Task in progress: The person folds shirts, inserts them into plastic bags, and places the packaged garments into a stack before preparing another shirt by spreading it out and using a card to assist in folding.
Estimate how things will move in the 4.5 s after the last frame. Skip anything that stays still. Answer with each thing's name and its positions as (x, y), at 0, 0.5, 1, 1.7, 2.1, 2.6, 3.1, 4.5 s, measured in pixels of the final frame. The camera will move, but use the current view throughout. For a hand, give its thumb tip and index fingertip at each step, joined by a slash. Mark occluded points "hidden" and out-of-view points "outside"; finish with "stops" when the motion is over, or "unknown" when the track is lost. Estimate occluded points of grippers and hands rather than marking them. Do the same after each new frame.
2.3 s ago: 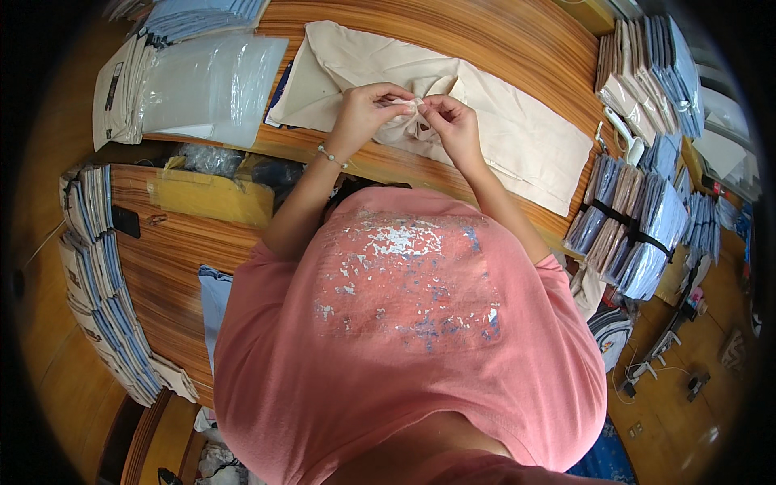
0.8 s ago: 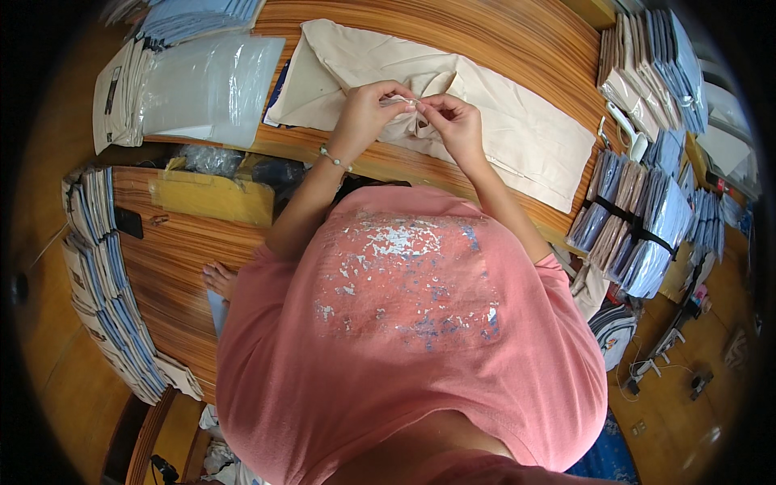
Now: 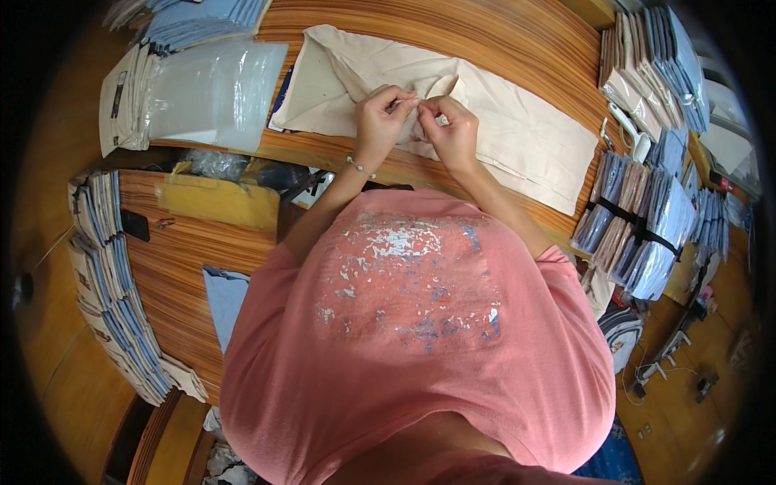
left hand: (413, 102)/(411, 98) (406, 99)/(406, 94) (407, 101)/(407, 96) (404, 102)/(404, 99) (394, 99)/(398, 98) (391, 49)/(374, 67) (358, 49)/(351, 26) (514, 181)/(519, 139)
right hand: (421, 110)/(424, 107) (418, 112)/(419, 107) (418, 113)/(419, 108) (414, 111)/(414, 106) (464, 111)/(453, 99) (531, 127)/(537, 128) (554, 123)/(567, 124) (539, 126)/(539, 111)

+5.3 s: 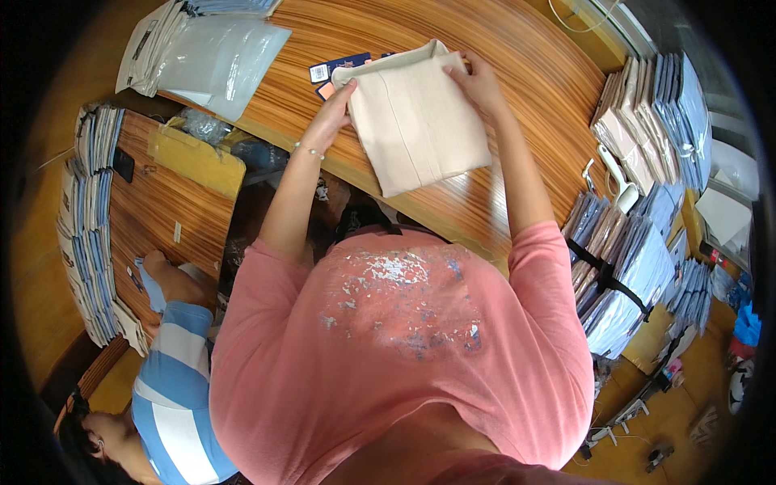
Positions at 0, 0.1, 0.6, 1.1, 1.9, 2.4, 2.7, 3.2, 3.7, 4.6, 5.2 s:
beige shirt with hang tag: (416, 119) (412, 118) (410, 118) (412, 116) (409, 113) (413, 96) (464, 101) (436, 152) (436, 152) (431, 158) (429, 158)
left hand: (359, 86)/(368, 84) (344, 86)/(351, 82) (335, 82)/(336, 78) (341, 81)/(344, 81) (350, 75)/(340, 75) (352, 54)/(344, 45) (364, 94)/(374, 75) (355, 158)/(365, 149) (372, 159)/(368, 157) (361, 176)/(365, 162) (355, 175)/(359, 151)
right hand: (449, 66)/(453, 67) (446, 68)/(455, 67) (433, 52)/(430, 55) (436, 49)/(432, 47) (430, 50)/(435, 42) (473, 46)/(476, 38) (536, 167)/(536, 152) (466, 235)/(465, 229) (459, 212)/(461, 216) (450, 232)/(461, 232) (464, 223)/(476, 221)

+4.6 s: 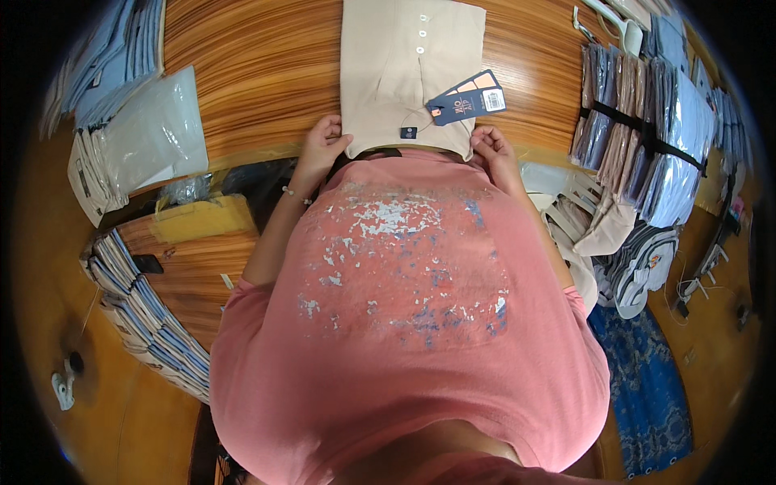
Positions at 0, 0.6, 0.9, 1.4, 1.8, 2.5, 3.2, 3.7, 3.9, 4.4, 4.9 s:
clear plastic bag: hidden hidden hidden (146, 151) (137, 151) (184, 54) outside outside outside outside outside
left hand: (350, 135)/(346, 120) (344, 139)/(333, 115) (387, 127)/(393, 116) (213, 103)/(207, 100) (171, 122)/(164, 121) (175, 127)/(160, 130) outside outside outside (354, 2)/outside (352, 18)/(355, 10)
right hand: (469, 144)/(480, 138) (479, 128)/(489, 120) (489, 85)/(490, 73) (448, 21)/(449, 4) (215, 91)/(222, 92) outside outside outside outside (461, 1)/(462, 2) (469, 30)/(473, 30)

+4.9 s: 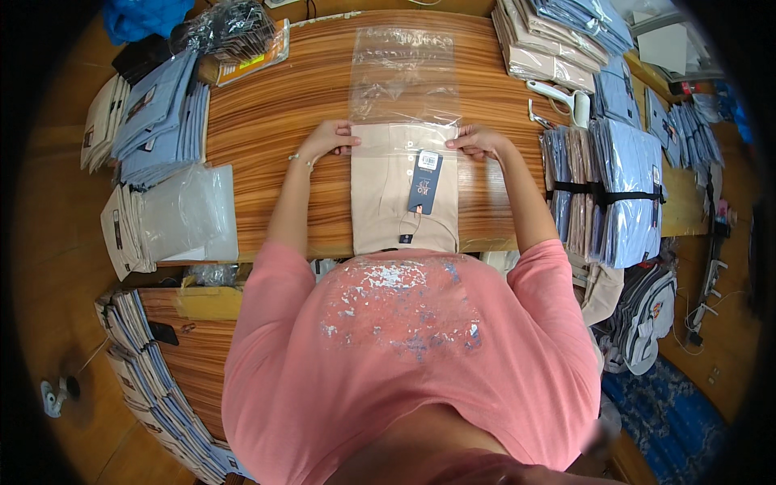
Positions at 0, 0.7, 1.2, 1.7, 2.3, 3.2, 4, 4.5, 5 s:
beige shirt with hang tag: (405, 188) (399, 191) (404, 144) (402, 137) (405, 120) (405, 113) (397, 119) (391, 133) (401, 136)
clear plastic bag: (405, 92) (396, 173) (404, 149) (401, 145) (403, 123) (405, 126) (398, 133) (394, 143) (402, 149)
left hand: (359, 141)/(360, 133) (361, 231)/(361, 223) (361, 205)/(360, 200) (411, 221)/(414, 162) (383, 139)/(389, 135) (397, 192)/(398, 177) (408, 207)/(404, 181) (400, 166)/(410, 157) (404, 181)/(412, 160)
right hand: (448, 145)/(452, 145) (449, 224)/(450, 226) (453, 198)/(456, 202) (444, 191)/(442, 198) (436, 161)/(441, 147) (416, 157)/(410, 142) (413, 165)/(408, 144) (379, 209)/(372, 199) (376, 229)/(371, 222)

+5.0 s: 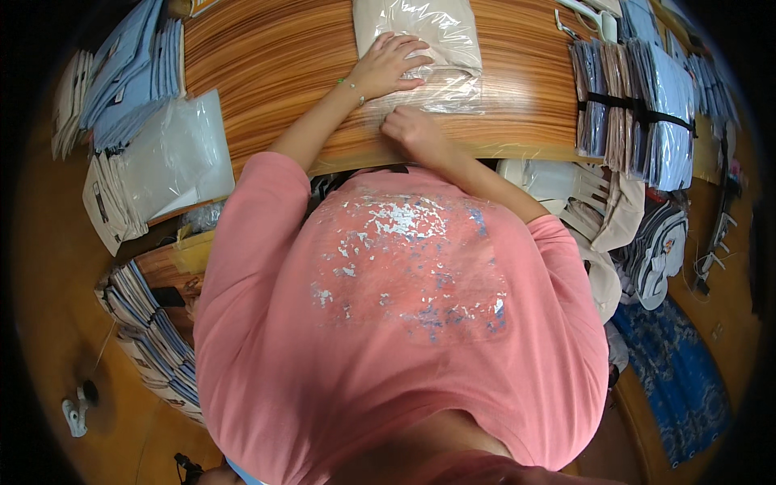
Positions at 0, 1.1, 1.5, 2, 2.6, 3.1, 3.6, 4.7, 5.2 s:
beige shirt with hang tag: (417, 30) (408, 25) (413, 29) (415, 18) (409, 16) (410, 20) (410, 13) (405, 14) outside
clear plastic bag: (420, 44) (412, 40) (417, 43) (417, 36) (411, 34) (410, 27) (410, 13) (405, 14) outside
left hand: (421, 81)/(429, 59) (460, 86)/(477, 75) (459, 87)/(478, 76) (388, 104)/(397, 91) (353, 92)/(359, 82) (361, 76)/(359, 73) (352, 34)/(348, 39) (357, 40)/(349, 19) (370, 44)/(364, 16)
right hand: (394, 133)/(388, 126) (463, 157)/(457, 147) (484, 137)/(479, 126) (492, 90)/(484, 79) (482, 90)/(473, 81) (470, 72)/(473, 71) (471, 29)/(468, 36) (460, 37)/(464, 19) (463, 41)/(457, 30)

